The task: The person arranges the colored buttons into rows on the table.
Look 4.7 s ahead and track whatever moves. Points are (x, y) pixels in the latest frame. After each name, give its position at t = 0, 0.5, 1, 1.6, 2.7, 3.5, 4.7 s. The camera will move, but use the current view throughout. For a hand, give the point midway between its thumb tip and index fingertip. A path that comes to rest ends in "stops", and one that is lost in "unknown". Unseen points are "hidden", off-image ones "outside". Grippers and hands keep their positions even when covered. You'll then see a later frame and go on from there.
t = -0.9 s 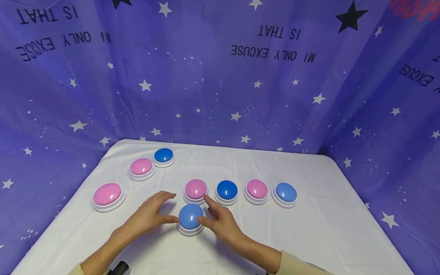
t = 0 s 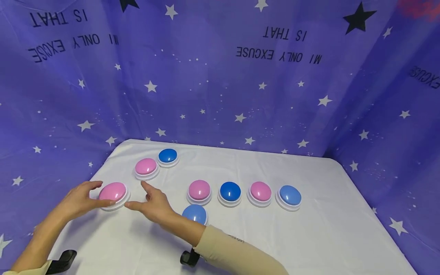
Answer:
pink button: (113, 196) (113, 195) (113, 195) (125, 183) (223, 206) (236, 215) (230, 221)
left hand: (106, 193) (105, 201) (105, 200) (117, 190) (215, 213) (231, 219) (222, 228)
right hand: (132, 193) (124, 195) (119, 196) (130, 183) (230, 207) (242, 218) (236, 222)

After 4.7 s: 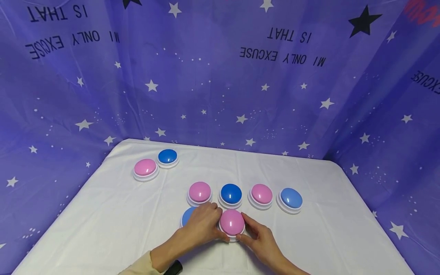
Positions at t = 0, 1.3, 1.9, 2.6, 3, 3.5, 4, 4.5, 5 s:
dark blue button: (168, 158) (168, 158) (168, 158) (168, 158) (168, 158) (168, 156) (181, 146) (203, 156) (223, 179)
left hand: (223, 231) (206, 199) (163, 160) (157, 167) (159, 166) (161, 161) (175, 151) (197, 161) (217, 185)
right hand: (237, 225) (230, 199) (191, 163) (173, 160) unknown

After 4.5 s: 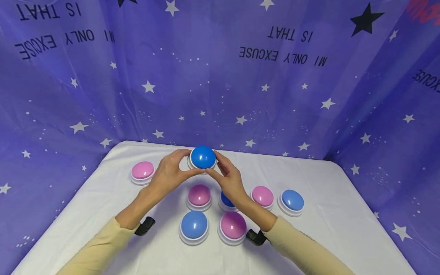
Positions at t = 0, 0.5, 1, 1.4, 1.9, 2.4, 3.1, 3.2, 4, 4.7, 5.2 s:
dark blue button: (203, 159) (223, 182) (240, 204) (256, 212) (262, 223) (265, 226) (268, 228) stops
left hand: (196, 164) (218, 188) (235, 209) (250, 217) (255, 229) (255, 232) (258, 233) (258, 233) (258, 236) (224, 199) (145, 178)
right hand: (209, 161) (230, 185) (248, 208) (262, 216) (269, 226) (271, 230) (274, 231) (274, 231) (275, 232) (246, 203) (182, 194)

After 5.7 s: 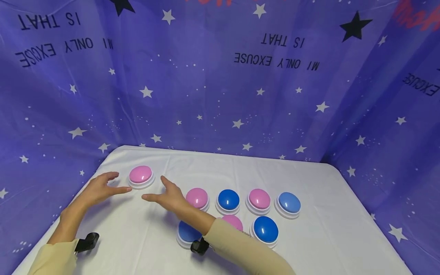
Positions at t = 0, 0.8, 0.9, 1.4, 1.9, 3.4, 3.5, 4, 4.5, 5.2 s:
pink button: (141, 176) (140, 175) (140, 175) (139, 175) (151, 163) (239, 194) (241, 196) (258, 206) (281, 221) (299, 230)
left hand: (121, 182) (129, 182) (131, 182) (135, 180) (142, 166) (234, 198) (238, 199) (253, 212) (275, 226) (292, 235)
right hand: (150, 186) (142, 182) (143, 181) (143, 180) (155, 163) (246, 196) (249, 198) (265, 210) (289, 223) (305, 233)

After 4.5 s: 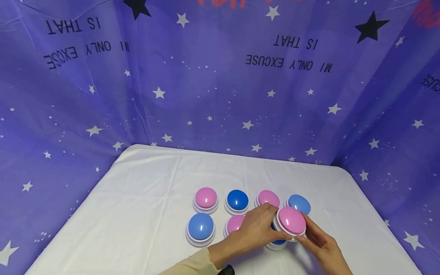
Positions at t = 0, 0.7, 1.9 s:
pink button: (291, 222) (309, 233) (308, 236)
left hand: (285, 228) (302, 237) (299, 242)
right hand: (299, 225) (316, 236) (315, 240)

